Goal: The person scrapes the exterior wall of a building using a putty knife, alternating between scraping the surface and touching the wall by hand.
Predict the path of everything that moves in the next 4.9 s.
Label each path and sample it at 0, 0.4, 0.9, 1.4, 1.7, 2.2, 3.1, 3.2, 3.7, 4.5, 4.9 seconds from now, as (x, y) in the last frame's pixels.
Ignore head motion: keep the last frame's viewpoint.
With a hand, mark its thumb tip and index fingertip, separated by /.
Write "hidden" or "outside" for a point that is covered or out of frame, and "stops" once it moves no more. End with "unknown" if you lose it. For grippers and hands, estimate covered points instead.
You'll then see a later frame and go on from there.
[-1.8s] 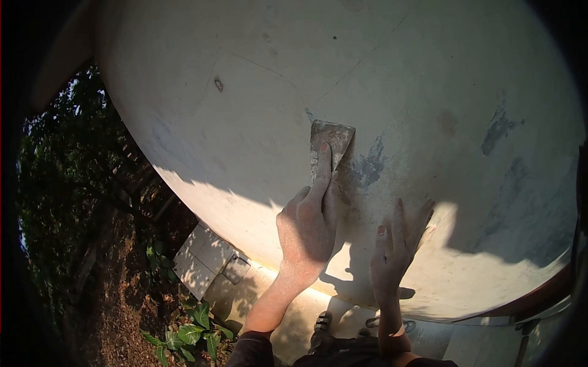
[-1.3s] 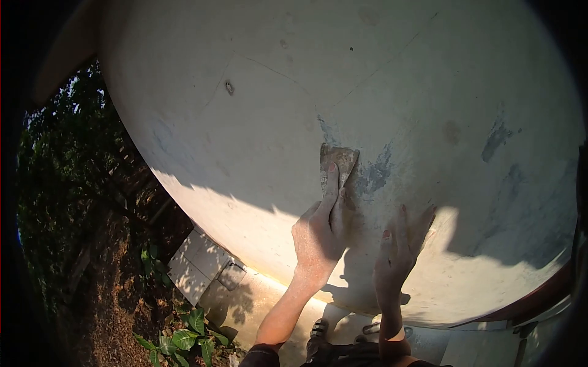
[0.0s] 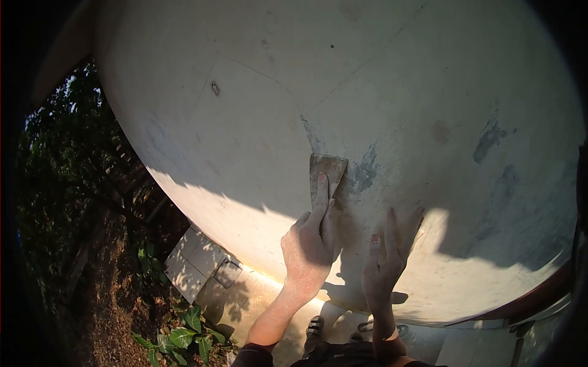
metal putty knife: (324, 185) (324, 182) (317, 170) (314, 145) (319, 155) (308, 161) (314, 184) (302, 152) (307, 160) (312, 168) (312, 175)
left hand: (323, 200)/(316, 170) (326, 203)/(320, 175) (319, 193)/(312, 164) (317, 173)/(309, 143) (323, 178)/(313, 150) (312, 187)/(302, 159) (317, 205)/(311, 180) (306, 182)/(300, 152) (307, 185)/(301, 155) (316, 192)/(308, 166) (313, 201)/(307, 173)
right hand: (377, 239)/(391, 211) (371, 239)/(395, 209) (362, 234)/(392, 207) (365, 234)/(393, 206) (367, 239)/(394, 208) unknown

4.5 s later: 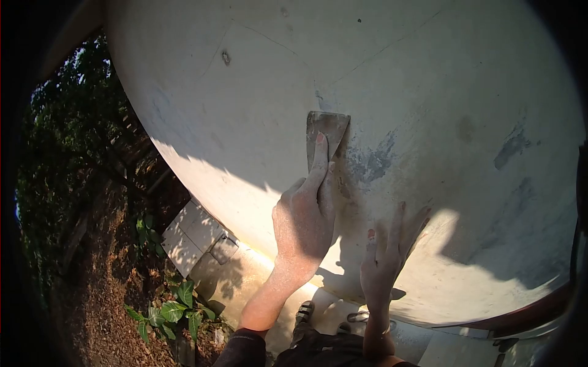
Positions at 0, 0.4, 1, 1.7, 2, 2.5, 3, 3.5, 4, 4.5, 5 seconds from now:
metal putty knife: (322, 149) (321, 156) (312, 125) (312, 125) (314, 131) (315, 129) (321, 159) (315, 130) (324, 156) (330, 156) (339, 169)
left hand: (324, 175)/(318, 146) (320, 184)/(316, 154) (309, 155)/(308, 118) (314, 155)/(307, 121) (315, 161)/(310, 133) (314, 156)/(307, 123) (320, 188)/(316, 154) (317, 164)/(310, 124) (325, 187)/(320, 153) (329, 188)/(329, 145) (337, 206)/(335, 158)

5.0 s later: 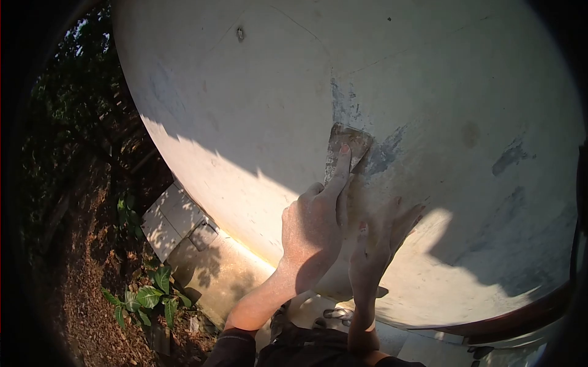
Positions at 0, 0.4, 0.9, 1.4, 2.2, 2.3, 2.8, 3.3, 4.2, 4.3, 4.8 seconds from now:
metal putty knife: (343, 158) (351, 134) (351, 142) (344, 164) (334, 164) (328, 132) (328, 162) (334, 137) (348, 147) (345, 172) (362, 188)
left hand: (337, 195)/(340, 147) (346, 167)/(350, 127) (341, 180)/(345, 138) (344, 193)/(340, 152) (334, 191)/(330, 155) (329, 160)/(322, 123) (324, 190)/(326, 153) (327, 177)/(330, 134) (351, 181)/(347, 135) (340, 201)/(348, 163) (320, 218)/(331, 200)
right hand: (364, 229)/(396, 200) (366, 226)/(395, 200) (362, 228)/(395, 200) (367, 231)/(397, 202) (364, 232)/(394, 203) (364, 233)/(393, 203) (355, 228)/(392, 199) (359, 226)/(390, 199) (360, 222)/(392, 200) (369, 229)/(398, 211) (311, 214)/(338, 199)

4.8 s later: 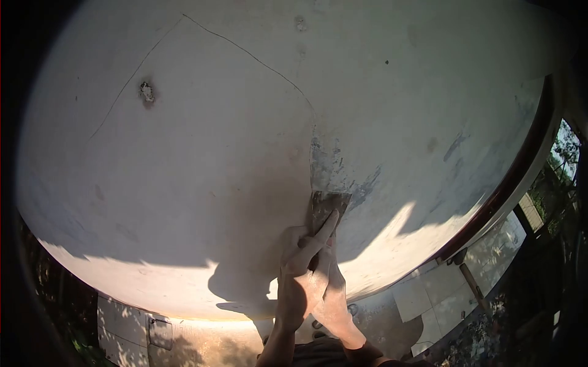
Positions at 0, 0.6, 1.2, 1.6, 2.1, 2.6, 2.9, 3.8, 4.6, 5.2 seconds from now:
metal putty knife: (325, 222) (364, 226) (363, 224) (377, 209) (368, 219) (360, 230) (356, 233) (364, 227) (391, 195) (389, 199)
left hand: (297, 268)/(295, 246) (248, 270)/(242, 257) (254, 259)/(247, 243) (263, 254)/(255, 235) (257, 262)/(250, 243) (255, 266)/(249, 243) (254, 263)/(248, 237) (269, 252)/(261, 217) (289, 219)/(294, 171) (288, 219)/(304, 174)
right hand: (305, 275)/(320, 247) (354, 263)/(369, 235) (354, 257)/(365, 233) (365, 256)/(378, 228) (357, 258)/(371, 229) (351, 268)/(363, 235) (347, 264)/(362, 236) (355, 257)/(368, 228) (380, 240)/(396, 205) (380, 238)/(393, 209)

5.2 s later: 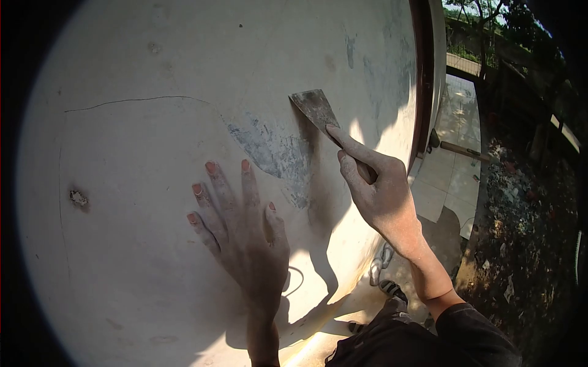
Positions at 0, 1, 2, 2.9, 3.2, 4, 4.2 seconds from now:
metal putty knife: (328, 128) (329, 150) (336, 160) (331, 149) (328, 151) (331, 161) (331, 160)
left hand: (265, 212)/(244, 164) (265, 214)/(255, 168) (251, 164)/(239, 107) (242, 162)/(232, 106) unknown
right hand: (348, 162)/(338, 132) (346, 183)/(339, 153) (350, 188)/(339, 159) (348, 180)/(334, 146) (348, 182)/(335, 151) (352, 194)/(336, 164) (350, 188)/(335, 158)

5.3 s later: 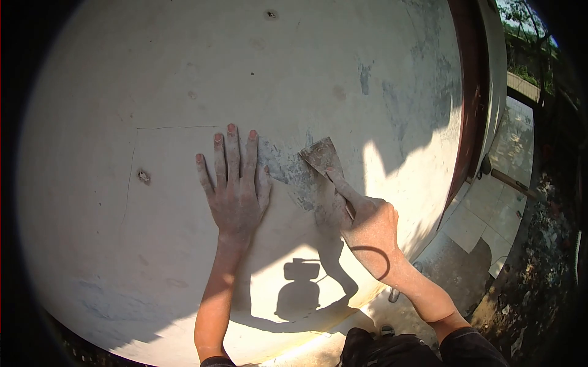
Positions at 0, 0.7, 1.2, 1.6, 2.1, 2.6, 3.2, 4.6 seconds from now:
metal putty knife: (332, 172) (327, 179) (330, 180) (328, 175) (325, 177) (325, 184) (320, 184) (312, 180)
right hand: (337, 202)/(334, 174) (329, 207)/(336, 212) (336, 209)/(333, 180) (333, 205)/(347, 222) (327, 209)/(339, 222) (327, 211)/(342, 224) (333, 219)/(331, 205) (324, 218)/(321, 203)

